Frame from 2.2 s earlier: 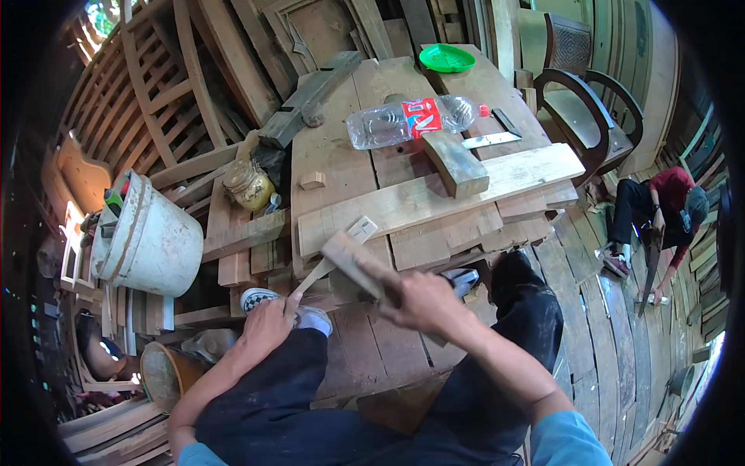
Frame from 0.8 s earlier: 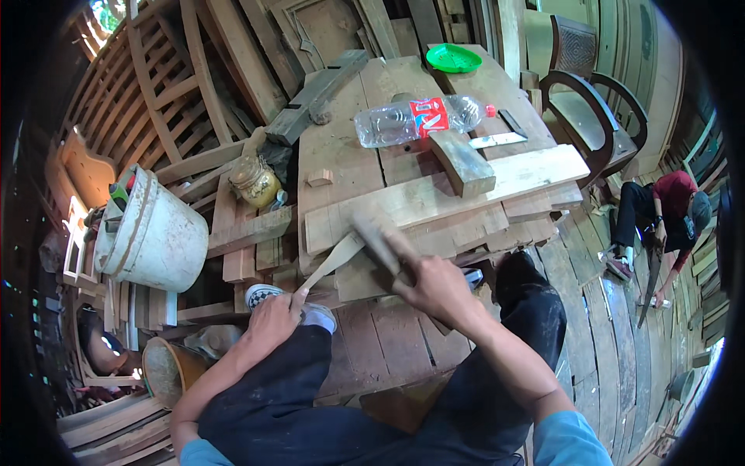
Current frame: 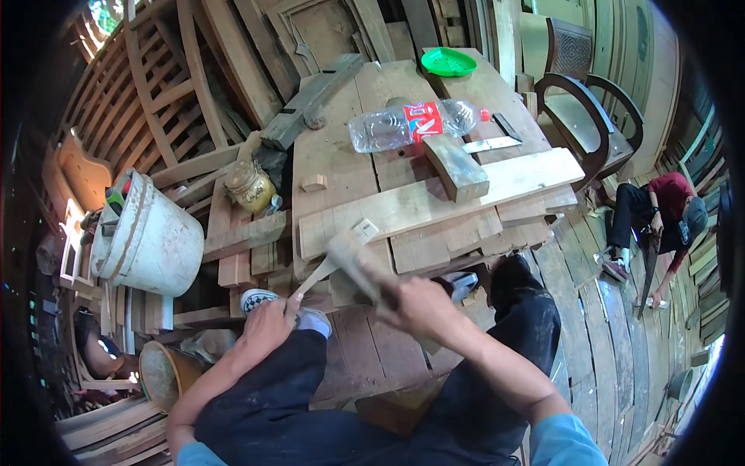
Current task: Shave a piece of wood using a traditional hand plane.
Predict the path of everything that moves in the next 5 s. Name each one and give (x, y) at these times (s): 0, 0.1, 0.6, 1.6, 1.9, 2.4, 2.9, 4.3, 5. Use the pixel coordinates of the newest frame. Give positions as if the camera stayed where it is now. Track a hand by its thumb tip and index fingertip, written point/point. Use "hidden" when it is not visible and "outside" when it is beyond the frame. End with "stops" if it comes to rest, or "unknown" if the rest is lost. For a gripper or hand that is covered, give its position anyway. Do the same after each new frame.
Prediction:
wooden sanding block: (375, 281) (362, 298) (381, 261) (384, 257) (391, 250) (364, 290) (357, 301) (384, 276) (388, 263)
right hand: (381, 314)/(368, 266) (378, 320)/(361, 273) (389, 297)/(377, 246) (388, 287)/(385, 238) (396, 284)/(393, 231) (380, 321)/(363, 272) (374, 330)/(351, 283) (392, 309)/(378, 258) (387, 303)/(380, 250)

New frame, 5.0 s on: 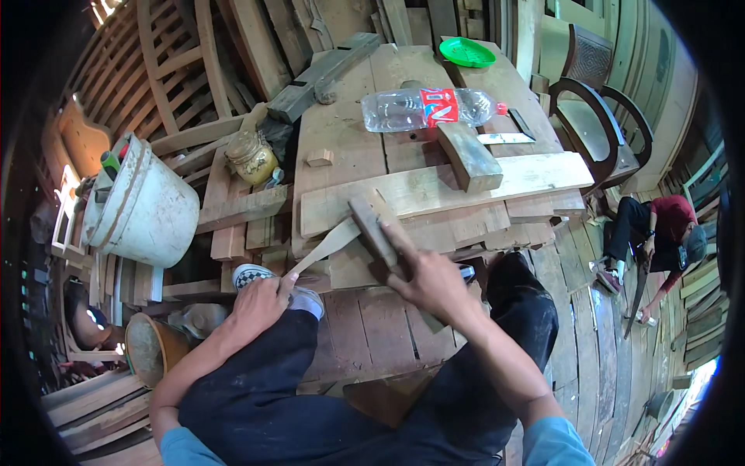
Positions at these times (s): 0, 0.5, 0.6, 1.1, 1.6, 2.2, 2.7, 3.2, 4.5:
wooden sanding block: (391, 247) (377, 269) (355, 295) (359, 281) (389, 241) (352, 294) (389, 250) (381, 260) (368, 266)
right hand: (387, 288)/(385, 233) (376, 305)/(366, 252) (368, 321)/(352, 268) (368, 306)/(355, 252) (382, 277)/(382, 224) (367, 316)/(352, 268) (385, 283)/(384, 233) (382, 298)/(376, 244) (374, 294)/(369, 241)

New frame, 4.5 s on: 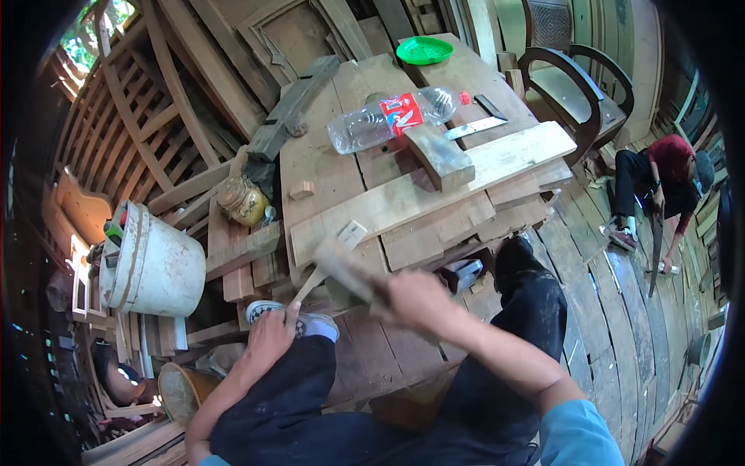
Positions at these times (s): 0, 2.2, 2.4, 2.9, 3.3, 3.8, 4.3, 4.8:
wooden sanding block: (367, 283) (373, 266) (364, 302) (373, 281) (382, 259) (373, 285) (364, 300) (379, 261)
thin curved wooden piece: (318, 275) (321, 270) (330, 262) (323, 272) (323, 268) (322, 273) (327, 264) (323, 271)
right hand: (377, 308)/(363, 259) (384, 301)/(368, 251) (377, 328)/(355, 280) (385, 307)/(366, 257) (387, 296)/(371, 244) (380, 314)/(359, 264) (382, 322)/(361, 277) (385, 300)/(374, 249)

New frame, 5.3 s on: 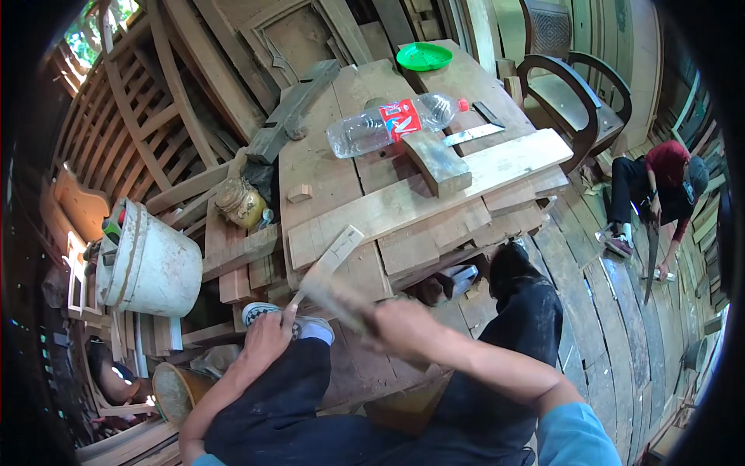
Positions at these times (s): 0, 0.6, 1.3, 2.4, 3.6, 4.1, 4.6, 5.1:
wooden sanding block: (354, 311) (377, 261) (364, 276) (359, 291) (365, 269) (356, 304) (363, 275) (366, 287)
right hand: (367, 334)/(348, 287) (380, 299)/(366, 247) (378, 308)/(361, 257) (370, 316)/(351, 268) (373, 306)/(358, 253) (371, 328)/(346, 278) (373, 311)/(355, 259) (373, 317)/(352, 268)

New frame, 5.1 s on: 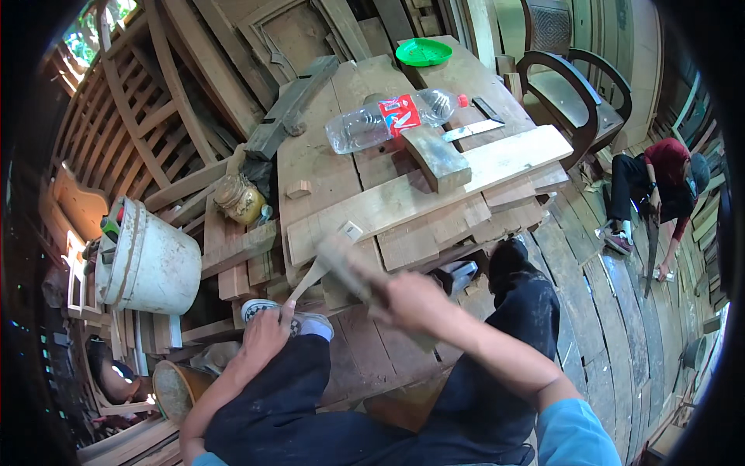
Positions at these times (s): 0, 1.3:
wooden sanding block: (367, 283) (372, 261)
right hand: (374, 314)/(353, 265) (378, 300)/(365, 250)

